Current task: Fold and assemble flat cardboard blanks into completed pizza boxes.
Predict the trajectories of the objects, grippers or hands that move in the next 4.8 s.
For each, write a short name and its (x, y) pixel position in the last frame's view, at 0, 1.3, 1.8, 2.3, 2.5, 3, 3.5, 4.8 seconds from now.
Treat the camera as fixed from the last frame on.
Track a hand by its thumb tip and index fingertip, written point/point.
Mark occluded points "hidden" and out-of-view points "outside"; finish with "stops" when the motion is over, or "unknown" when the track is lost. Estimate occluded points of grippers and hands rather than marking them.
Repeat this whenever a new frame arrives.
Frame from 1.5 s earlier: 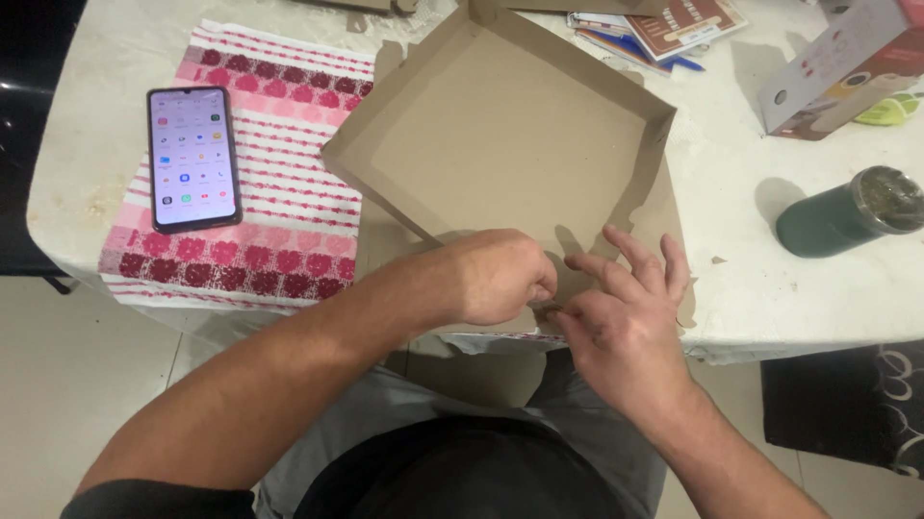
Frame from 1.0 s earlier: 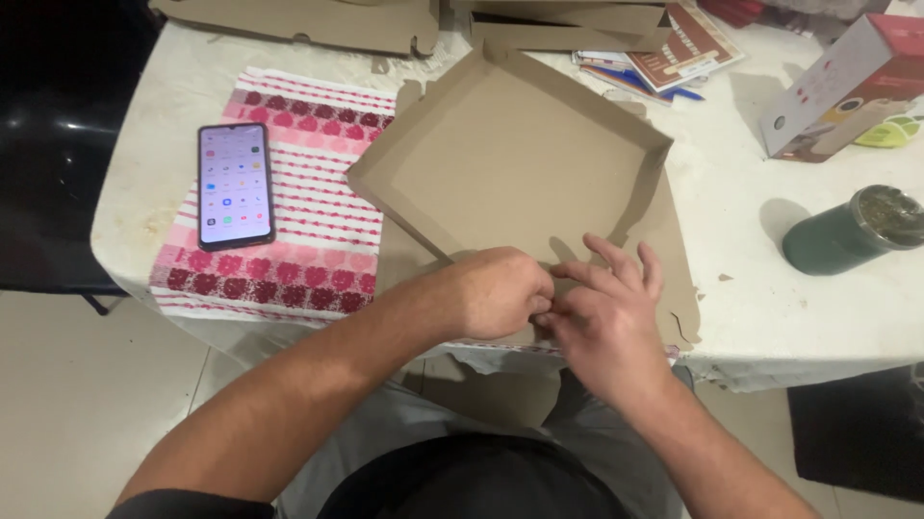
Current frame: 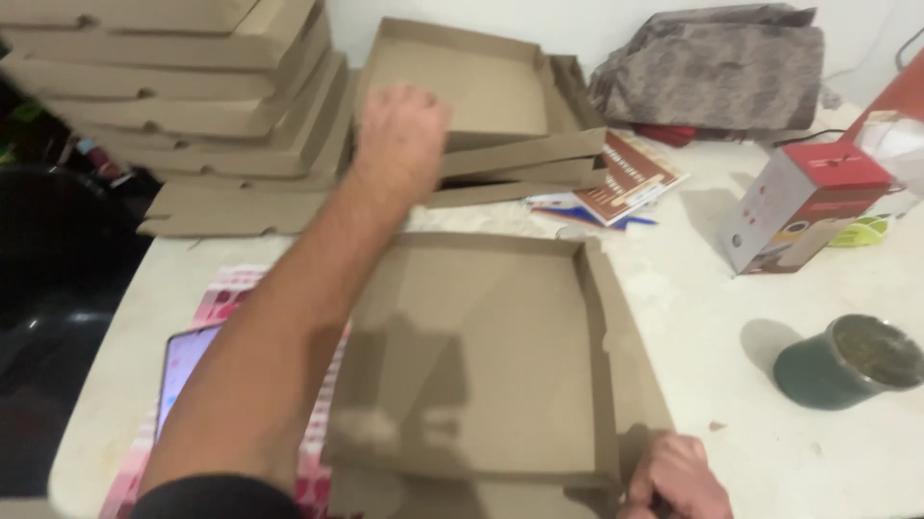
folded cardboard tray: (469, 360) (470, 375) (477, 233) (481, 150) stops
folded cardboard tray: (459, 84) (308, 83) hidden hidden hidden (487, 102) stops
folded cardboard tray: (513, 148) (513, 148) (483, 104) hidden hidden hidden hidden hidden
flat cardboard blank: (635, 396) (635, 396) (635, 396) (635, 396) (635, 396) (524, 366) (527, 347) (527, 347)
left hand: (424, 142)/(432, 128) outside (438, 165)/(442, 143) (253, 450)/(244, 394) outside/(286, 474) outside (225, 258)/(200, 241) (251, 229)/(253, 185)
right hand: (632, 487)/(641, 517) (598, 454)/(594, 465) unknown

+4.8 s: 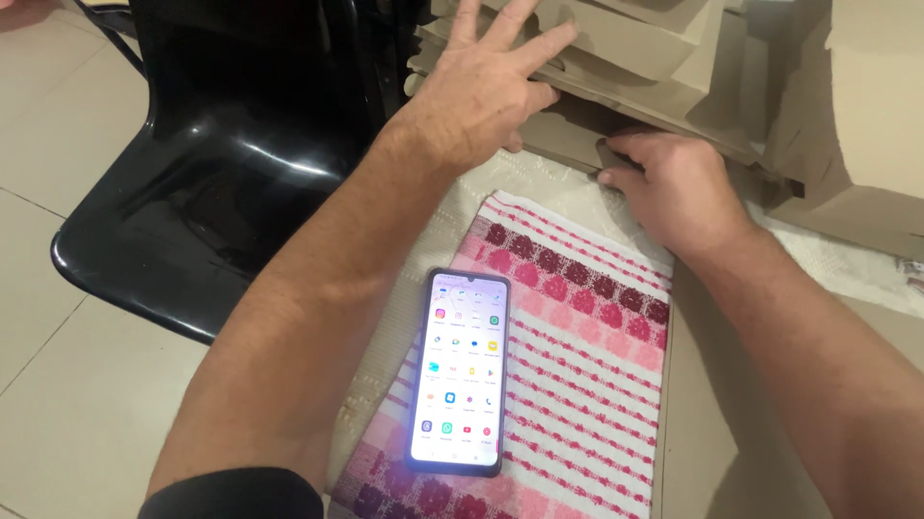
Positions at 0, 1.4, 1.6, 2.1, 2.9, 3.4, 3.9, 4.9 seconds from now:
flat cardboard blank: (765, 418) (765, 418) (765, 418) (765, 418) (765, 418) (765, 418) (765, 418) outside
cardboard pizza box blank: (570, 133) (581, 160) (607, 205) (676, 269) (774, 487) (791, 496) (812, 489) (734, 362)
left hand: (511, 147)/(550, 92) (539, 100)/(532, 100) (535, 109)/(520, 109) (459, 165)/(466, 116) outside outside outside outside/(604, 516)
right hand: (612, 185)/(614, 145) (603, 223)/(600, 201) (636, 296)/(634, 260) outside outside outside outside outside

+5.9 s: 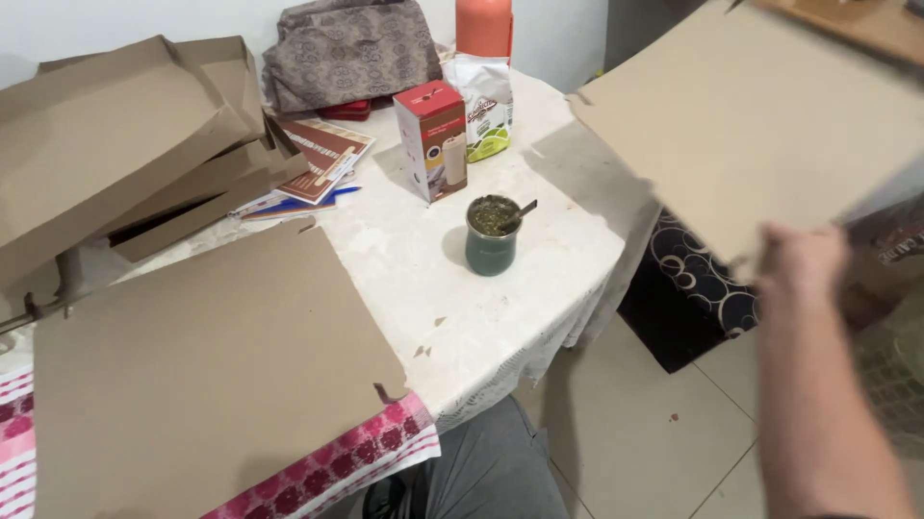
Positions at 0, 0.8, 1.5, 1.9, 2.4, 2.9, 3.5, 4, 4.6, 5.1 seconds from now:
flat cardboard blank: (751, 130) (478, 205) stops
cardboard pizza box blank: (202, 375) (297, 335) (311, 332) (266, 221) (293, 330) (307, 325) (308, 322) (281, 334) (331, 413) (318, 319)
left hand: (108, 487)/(101, 470) outside outside outside outside outside/(196, 515) (221, 491)/(188, 453) (397, 390)/(352, 323) outside outside
right hand: (787, 232)/(809, 225) (358, 491)/(339, 459) (305, 454)/(292, 454) (184, 214)/(207, 209) (299, 482)/(257, 472) (329, 438)/(326, 431) (344, 437)/(350, 401) (394, 341)/(391, 329) (334, 453)/(328, 446) (328, 460)/(290, 446)

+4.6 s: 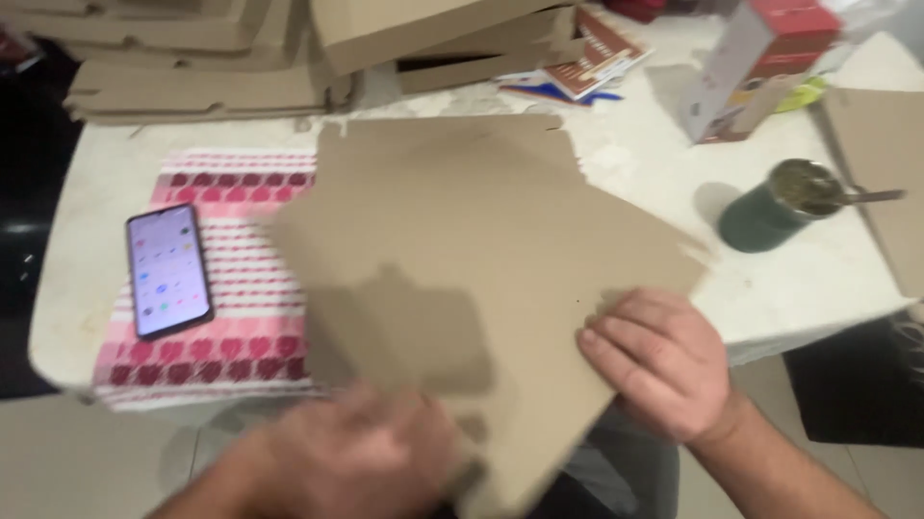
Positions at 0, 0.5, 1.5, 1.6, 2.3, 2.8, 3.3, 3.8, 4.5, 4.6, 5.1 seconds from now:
cardboard pizza box blank: (484, 310) (469, 225) (471, 216) (470, 213) (472, 215) (505, 269) (460, 217) (464, 216) (458, 228) (451, 217) (462, 231)
left hand: (422, 418)/(448, 423) (406, 359)/(413, 341) (434, 320)/(418, 290) (488, 306)/(475, 271) (600, 305)/(584, 277) (391, 374)/(411, 357) (429, 343)/(432, 346) (428, 319)/(421, 330) (438, 345)/(415, 285) (489, 330)/(470, 273) (589, 331)/(578, 331)
right hand: (582, 341)/(581, 332) (530, 345)/(506, 317) (576, 316)/(591, 295) (578, 311)/(591, 286) (655, 271)/(652, 244) (528, 354)/(518, 336) (517, 327)/(511, 322) (491, 321)/(499, 313) (585, 309)/(611, 300) (580, 306)/(611, 303) (662, 295)/(642, 266)

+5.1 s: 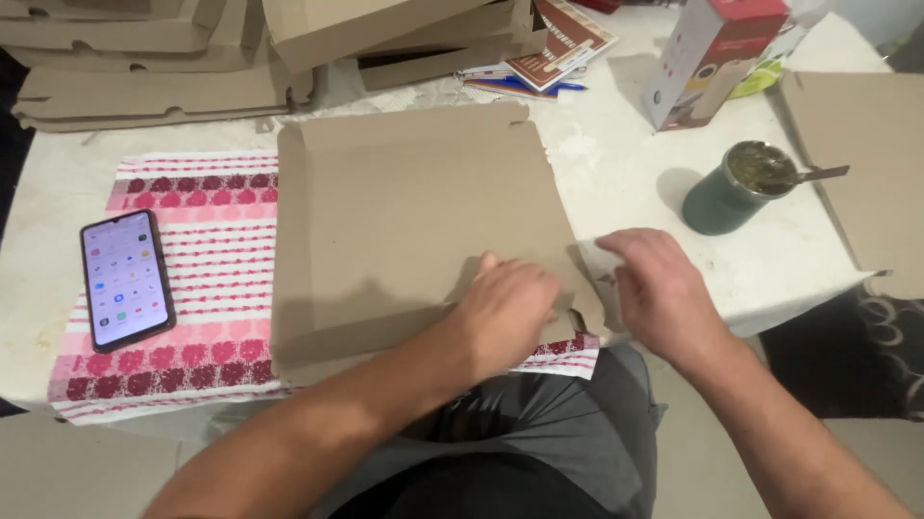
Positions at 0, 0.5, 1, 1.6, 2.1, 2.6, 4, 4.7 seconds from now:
cardboard pizza box blank: (419, 223) (432, 244) (401, 211) (409, 214) (390, 204) (384, 209) (392, 200) (415, 193)
left hand: (552, 317)/(542, 317) (362, 391)/(359, 369) (409, 328)/(404, 336) (347, 338)/(314, 305) (538, 267)/(508, 213) (263, 277)/(270, 267) (455, 328)/(455, 347) (493, 344)/(481, 346)
right hand: (622, 275)/(601, 248) (465, 345)/(451, 325) (460, 309)/(448, 309) (535, 288)/(549, 275) (540, 249)/(547, 251) (383, 338)/(371, 274) (503, 350)/(504, 353) (481, 347)/(518, 347)

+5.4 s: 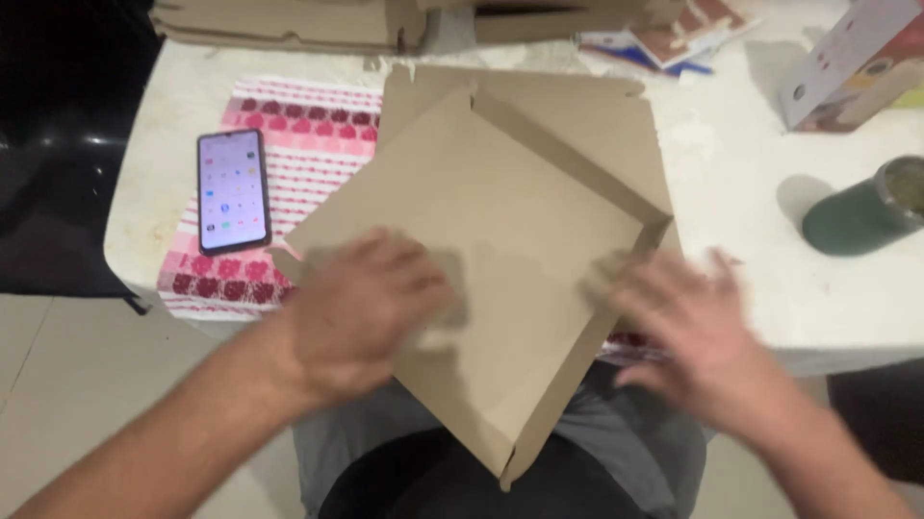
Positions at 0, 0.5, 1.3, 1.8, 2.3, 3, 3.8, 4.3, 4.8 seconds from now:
cardboard pizza box blank: (484, 274) (495, 152) (492, 145) (487, 148) (487, 147) (481, 153) (515, 190) (483, 155) (491, 154)
left hand: (381, 328)/(453, 302) (532, 304)/(525, 301) (562, 283)/(559, 285) (559, 282)/(557, 290) (549, 271)/(558, 289) (567, 289)/(556, 304) (429, 326)/(442, 303) (527, 293)/(518, 300) (539, 288)/(531, 305)
right hand: (615, 370)/(610, 282) (577, 317)/(566, 298) (571, 296)/(580, 303) (580, 292)/(588, 295) (584, 293)/(591, 296) (559, 303)/(605, 307) (495, 360)/(487, 288) (549, 318)/(553, 315) (562, 310)/(575, 314)

